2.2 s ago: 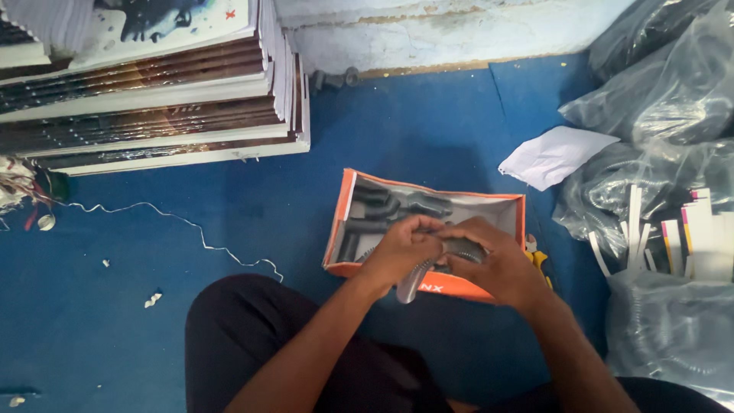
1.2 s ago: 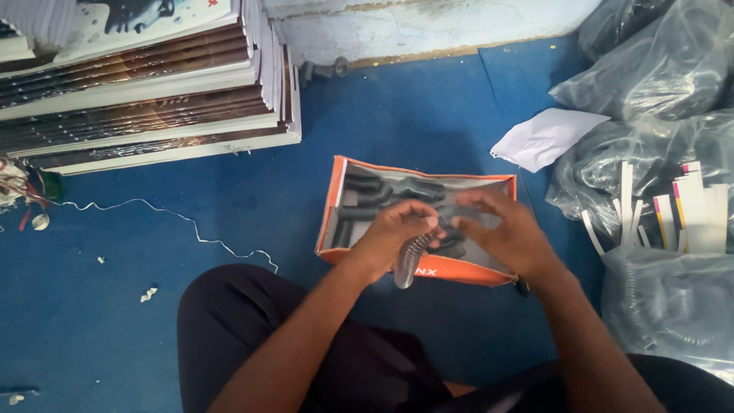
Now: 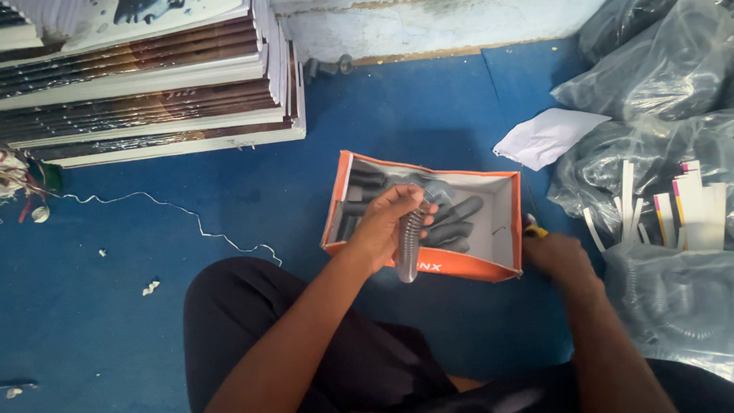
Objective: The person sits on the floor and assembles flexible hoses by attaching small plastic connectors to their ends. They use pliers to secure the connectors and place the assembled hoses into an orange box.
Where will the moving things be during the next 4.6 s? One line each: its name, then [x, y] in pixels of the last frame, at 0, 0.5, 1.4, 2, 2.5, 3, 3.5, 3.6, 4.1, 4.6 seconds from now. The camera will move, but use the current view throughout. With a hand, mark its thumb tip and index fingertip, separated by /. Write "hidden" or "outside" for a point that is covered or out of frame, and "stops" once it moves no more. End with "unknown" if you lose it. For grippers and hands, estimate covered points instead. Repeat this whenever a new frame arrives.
yellow and black pliers: [534, 232] [512, 203] [462, 221] [457, 226] [520, 198] [534, 215] [530, 230] [529, 233] [535, 244] hidden
flexible grey coiled spring hose: [409, 243] [410, 244] [410, 246] [407, 250] [401, 256] [400, 257] [400, 256] [402, 256] [412, 263] [433, 253]
left hand: [416, 193]/[421, 194] [418, 193]/[421, 193] [424, 198]/[427, 198] [423, 199]/[424, 193] [418, 205]/[419, 209] [418, 205]/[412, 209] [397, 172]/[427, 199] [394, 171]/[430, 198] [401, 172]/[439, 195] [456, 217]/[467, 224]
right hand: [518, 238]/[545, 247] [509, 222]/[514, 211] [468, 242]/[477, 225] [455, 242]/[469, 231] [505, 210]/[526, 213] [534, 223]/[544, 244] [519, 243]/[530, 247] [518, 237]/[533, 247] [444, 254]/[438, 224] [498, 205]/[488, 206]

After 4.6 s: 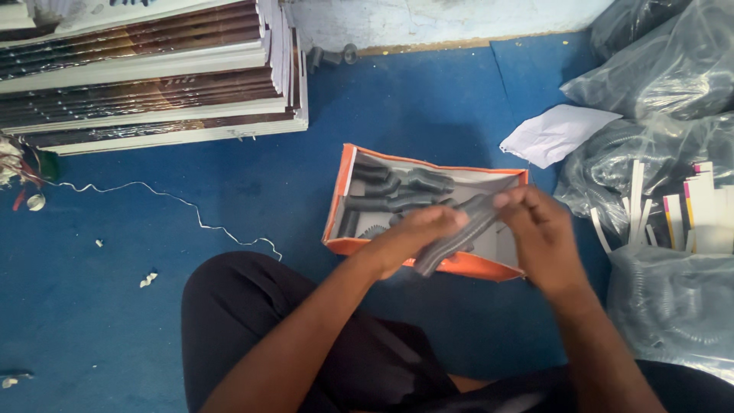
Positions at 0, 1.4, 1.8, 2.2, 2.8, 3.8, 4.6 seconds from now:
flexible grey coiled spring hose: [436, 252] [446, 209] stops
left hand: [461, 216]/[471, 223] [455, 217]/[451, 199] [461, 219]/[454, 200] [459, 218]/[461, 204] [454, 214]/[458, 209] [456, 212]/[461, 212] [457, 216]/[457, 226]
right hand: [504, 204]/[494, 206] [477, 215]/[474, 200] [472, 225]/[469, 214] [483, 217]/[477, 209] [479, 212]/[471, 212] [486, 212]/[479, 206] [468, 228]/[466, 221]

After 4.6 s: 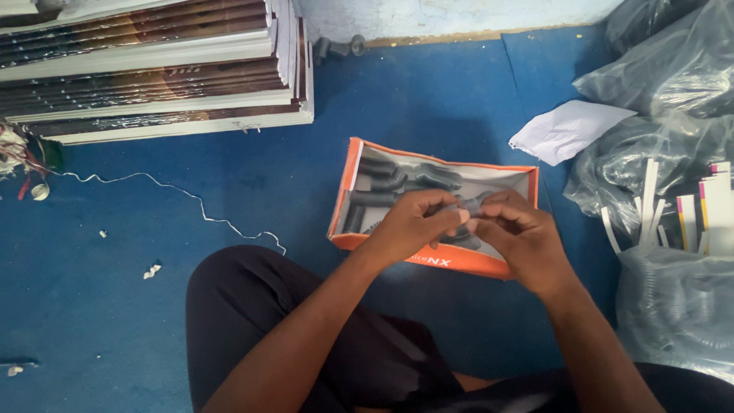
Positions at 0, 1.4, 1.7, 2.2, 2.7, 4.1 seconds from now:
flexible grey coiled spring hose: [453, 211] [452, 216] [454, 214] [454, 219] hidden [420, 245]
dark grey bent hose connector: [475, 208] [482, 206] [486, 203] [470, 214] [474, 232] [489, 227]
right hand: [474, 227]/[473, 219] [481, 222]/[488, 213] [491, 213]/[491, 208] [466, 234]/[483, 202] [468, 247]/[461, 216] [472, 240]/[469, 212]

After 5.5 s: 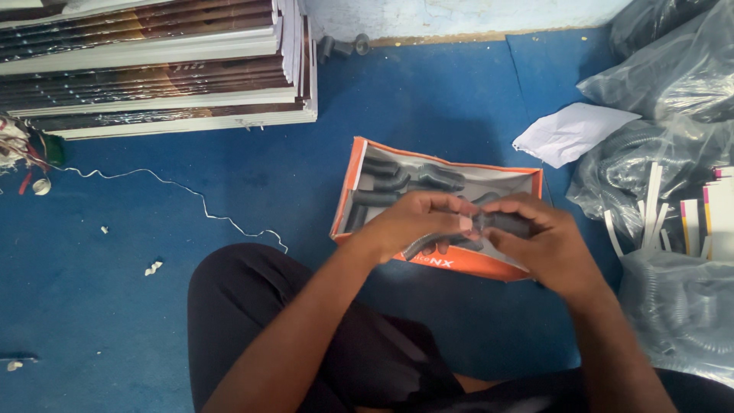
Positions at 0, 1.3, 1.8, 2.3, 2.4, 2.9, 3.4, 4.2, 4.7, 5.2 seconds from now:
dark grey bent hose connector: [505, 224] [505, 226] [500, 228] [494, 232] [494, 232] [515, 220] [492, 235] [512, 224] [492, 234] [498, 231]
right hand: [488, 234]/[485, 210] [484, 237]/[481, 212] [480, 243]/[473, 209] [473, 247]/[470, 220] [473, 244]/[469, 218] [493, 231]/[492, 210] [468, 249]/[464, 213] [491, 236]/[488, 213] [466, 250]/[461, 215] [473, 241]/[471, 217]

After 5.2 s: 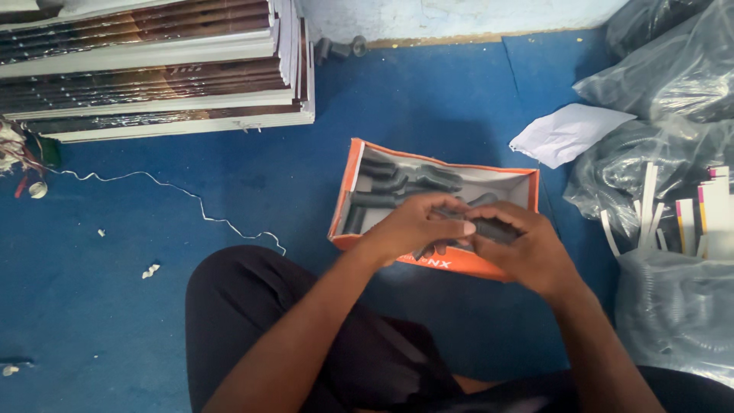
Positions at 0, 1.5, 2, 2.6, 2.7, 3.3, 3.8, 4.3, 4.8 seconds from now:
flexible grey coiled spring hose: [424, 248] [433, 242] [436, 240] [436, 245] [437, 244] [437, 242] [437, 242] [438, 237] [440, 229]
dark grey bent hose connector: [495, 231] [499, 228] [491, 231] [490, 235] [495, 232] [489, 232] [495, 232] [498, 229] [480, 202]
left hand: [469, 230]/[471, 215] [470, 225]/[473, 219] [456, 232]/[471, 219] [467, 234]/[474, 222] [469, 233]/[475, 218] [464, 231]/[474, 216] [467, 225]/[474, 219] [465, 220]/[466, 217] [456, 206]/[459, 209]
right hand: [470, 240]/[468, 217] [475, 244]/[468, 221] [469, 249]/[459, 219] [469, 249]/[463, 228] [472, 245]/[465, 225] [465, 244]/[458, 220] [470, 241]/[471, 217] [478, 238]/[475, 211] [489, 216]/[507, 185]

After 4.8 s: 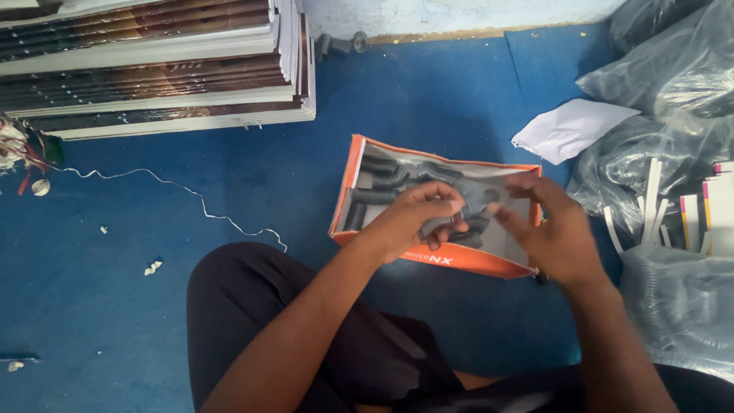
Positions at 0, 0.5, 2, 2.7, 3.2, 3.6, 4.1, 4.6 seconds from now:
yellow and black pliers: hidden [548, 230] [485, 211] [484, 210] [479, 224] [477, 225] [519, 207] [557, 196]
flexible grey coiled spring hose: [442, 227] [432, 209] [433, 200] [434, 202] [432, 210] stops
dark grey bent hose connector: [482, 200] [470, 185] [452, 177] [456, 179] [463, 192] [460, 199] [455, 207] [461, 200]
left hand: [457, 204]/[460, 206] [443, 188]/[445, 192] [434, 185]/[439, 187] [437, 188]/[440, 190] [440, 193]/[442, 196] [445, 200]/[445, 200] [445, 201]/[442, 204] [442, 194]/[435, 202]
right hand: [491, 213]/[509, 182] [545, 240]/[553, 249] [495, 238]/[501, 212] [493, 238]/[500, 212] [480, 242]/[494, 226] [479, 239]/[492, 230] [512, 221]/[530, 216] [544, 203]/[562, 217]

